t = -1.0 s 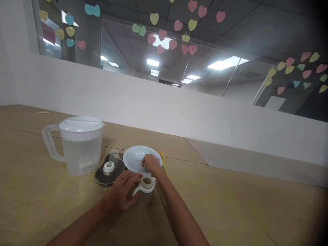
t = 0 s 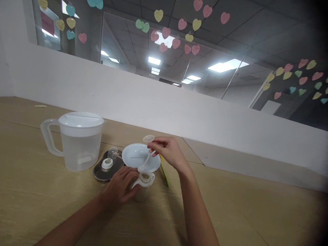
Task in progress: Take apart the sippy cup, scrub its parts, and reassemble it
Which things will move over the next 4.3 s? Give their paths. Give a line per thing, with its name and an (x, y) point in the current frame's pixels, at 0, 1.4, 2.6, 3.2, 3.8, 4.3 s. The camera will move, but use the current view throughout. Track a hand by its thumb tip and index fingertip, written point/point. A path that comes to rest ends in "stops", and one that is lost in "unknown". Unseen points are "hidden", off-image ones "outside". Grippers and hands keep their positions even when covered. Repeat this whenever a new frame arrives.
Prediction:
clear straw with round valve disc: (148, 149) (144, 177) stops
white screw collar with clear spout: (107, 164) (107, 164) (135, 167) (131, 165) (130, 159) (132, 159)
left hand: (137, 184)/(139, 178) (135, 180)/(137, 173) (128, 171)/(131, 170) (125, 158)/(116, 155) (124, 162)/(118, 151) (129, 167)/(127, 160)
right hand: (148, 144)/(146, 145) (152, 164)/(146, 165) unknown

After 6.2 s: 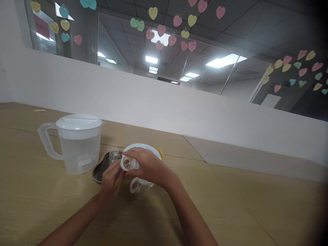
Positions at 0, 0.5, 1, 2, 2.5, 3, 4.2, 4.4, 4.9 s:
white screw collar with clear spout: (128, 163) (128, 163) (142, 156) (146, 173) (145, 173) (145, 172) (144, 178) (144, 178) (144, 175)
left hand: (125, 167)/(129, 163) (124, 166)/(127, 166) (130, 170)/(131, 157) (141, 185)/(141, 167) (141, 186)/(138, 163) (141, 185)/(139, 164) (145, 188)/(141, 165) (144, 190)/(141, 163) (119, 161)/(117, 151)
right hand: (125, 173)/(121, 157) (125, 171)/(119, 155) (142, 162)/(132, 147) (152, 178)/(147, 168) (151, 166)/(149, 167) (144, 168)/(149, 164) (141, 167)/(143, 164) (141, 167)/(144, 163) (137, 163)/(147, 162)

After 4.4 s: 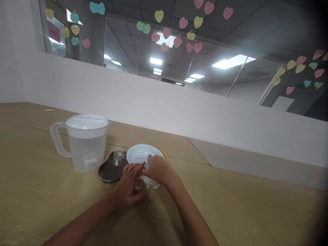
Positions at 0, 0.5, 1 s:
clear dome cap: (118, 156) (121, 155) (123, 148)
left hand: (147, 191)/(145, 163) (123, 160)/(121, 151) (122, 156)/(119, 152)
right hand: (145, 167)/(148, 164) (141, 163)/(151, 163) (140, 162)/(143, 149)

